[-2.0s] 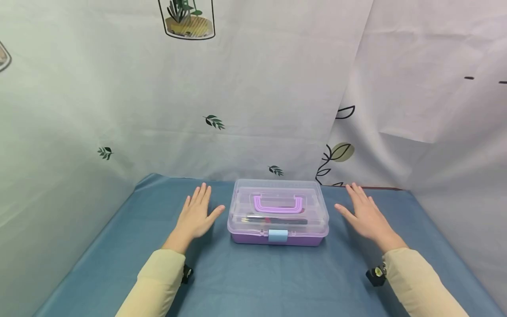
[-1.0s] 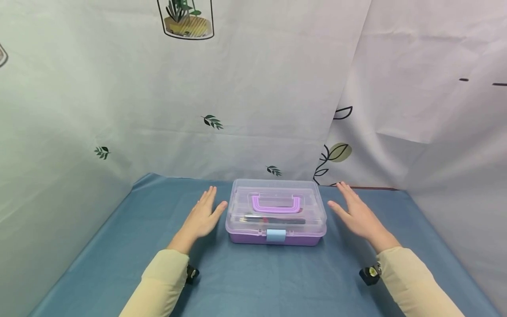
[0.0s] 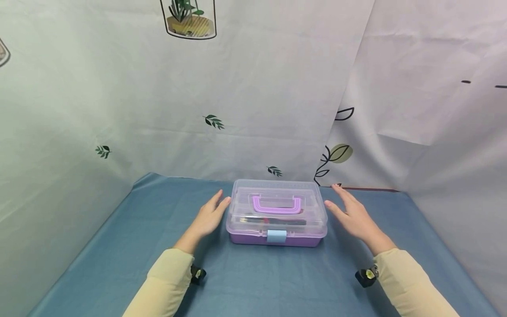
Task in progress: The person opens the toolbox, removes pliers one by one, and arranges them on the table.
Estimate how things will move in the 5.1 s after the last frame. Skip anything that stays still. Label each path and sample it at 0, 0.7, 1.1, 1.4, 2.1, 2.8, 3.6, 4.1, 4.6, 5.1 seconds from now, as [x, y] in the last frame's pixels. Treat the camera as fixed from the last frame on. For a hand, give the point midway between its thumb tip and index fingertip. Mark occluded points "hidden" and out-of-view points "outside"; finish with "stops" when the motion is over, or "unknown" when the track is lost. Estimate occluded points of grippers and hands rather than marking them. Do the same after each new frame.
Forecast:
left hand: [221, 194] [224, 194] [226, 195] [228, 197] stops
right hand: [328, 195] [325, 195] [324, 194] [322, 194] [316, 195] [304, 201] [291, 213] [287, 226] [282, 237] [282, 244]

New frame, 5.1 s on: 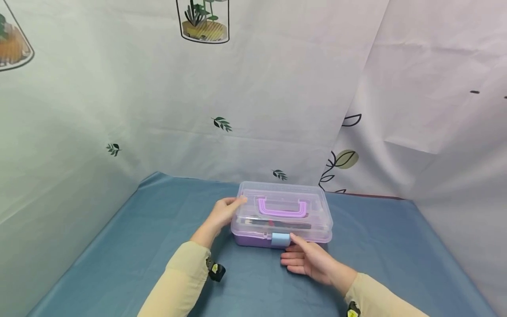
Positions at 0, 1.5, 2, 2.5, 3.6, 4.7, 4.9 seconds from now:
purple toolbox with clear lid: [282, 217] [284, 207] stops
right hand: [287, 246] [286, 229] [285, 229] [284, 229] [286, 230] [285, 233] [286, 235]

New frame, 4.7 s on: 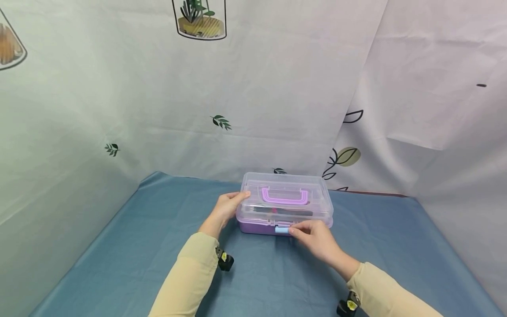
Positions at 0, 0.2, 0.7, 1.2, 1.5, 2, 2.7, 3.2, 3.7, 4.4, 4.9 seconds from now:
left hand: [241, 194] [241, 194] [241, 194] [240, 194] [240, 194] [240, 194] [240, 193] [240, 197] [239, 205] stops
right hand: [286, 233] [286, 235] [286, 239] [286, 244] [286, 247] [287, 247] [289, 238] [300, 226] [313, 214] [324, 207] [321, 212]

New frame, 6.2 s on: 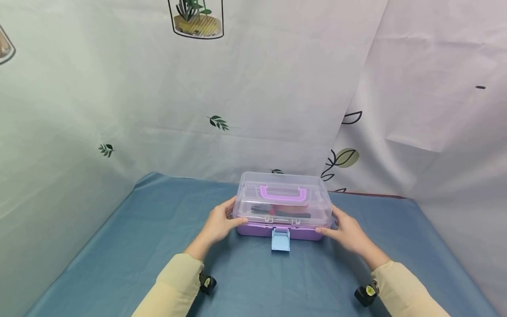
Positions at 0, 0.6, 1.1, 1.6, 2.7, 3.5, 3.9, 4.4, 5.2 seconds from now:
left hand: [239, 208] [238, 202] [235, 197] [235, 188] [238, 181] [238, 181] [237, 181] [237, 180] [237, 174]
right hand: [319, 216] [324, 207] [324, 200] [328, 194] [329, 186] [330, 185] [330, 185] [331, 183] [332, 179]

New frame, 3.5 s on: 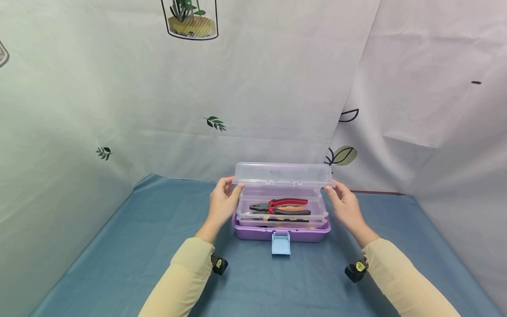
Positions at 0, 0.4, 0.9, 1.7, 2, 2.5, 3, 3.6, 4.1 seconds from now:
left hand: [235, 182] [235, 182] [235, 180] [235, 174] stops
right hand: [328, 184] [328, 184] [329, 182] [329, 177] [329, 176] [328, 172] [330, 167] [330, 173] [329, 176]

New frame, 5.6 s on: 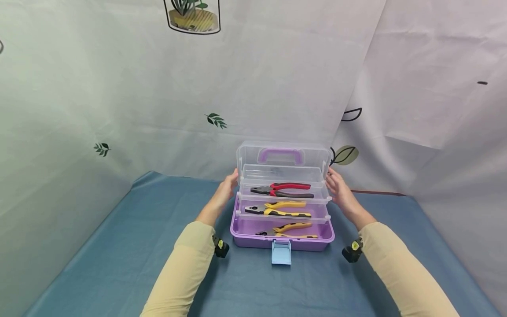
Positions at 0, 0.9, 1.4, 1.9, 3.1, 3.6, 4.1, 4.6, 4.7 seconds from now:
purple toolbox with clear lid: [283, 199] [283, 199] [283, 200] [283, 201] [283, 206] stops
left hand: [233, 172] [233, 173] [232, 175] [231, 176] [229, 180] stops

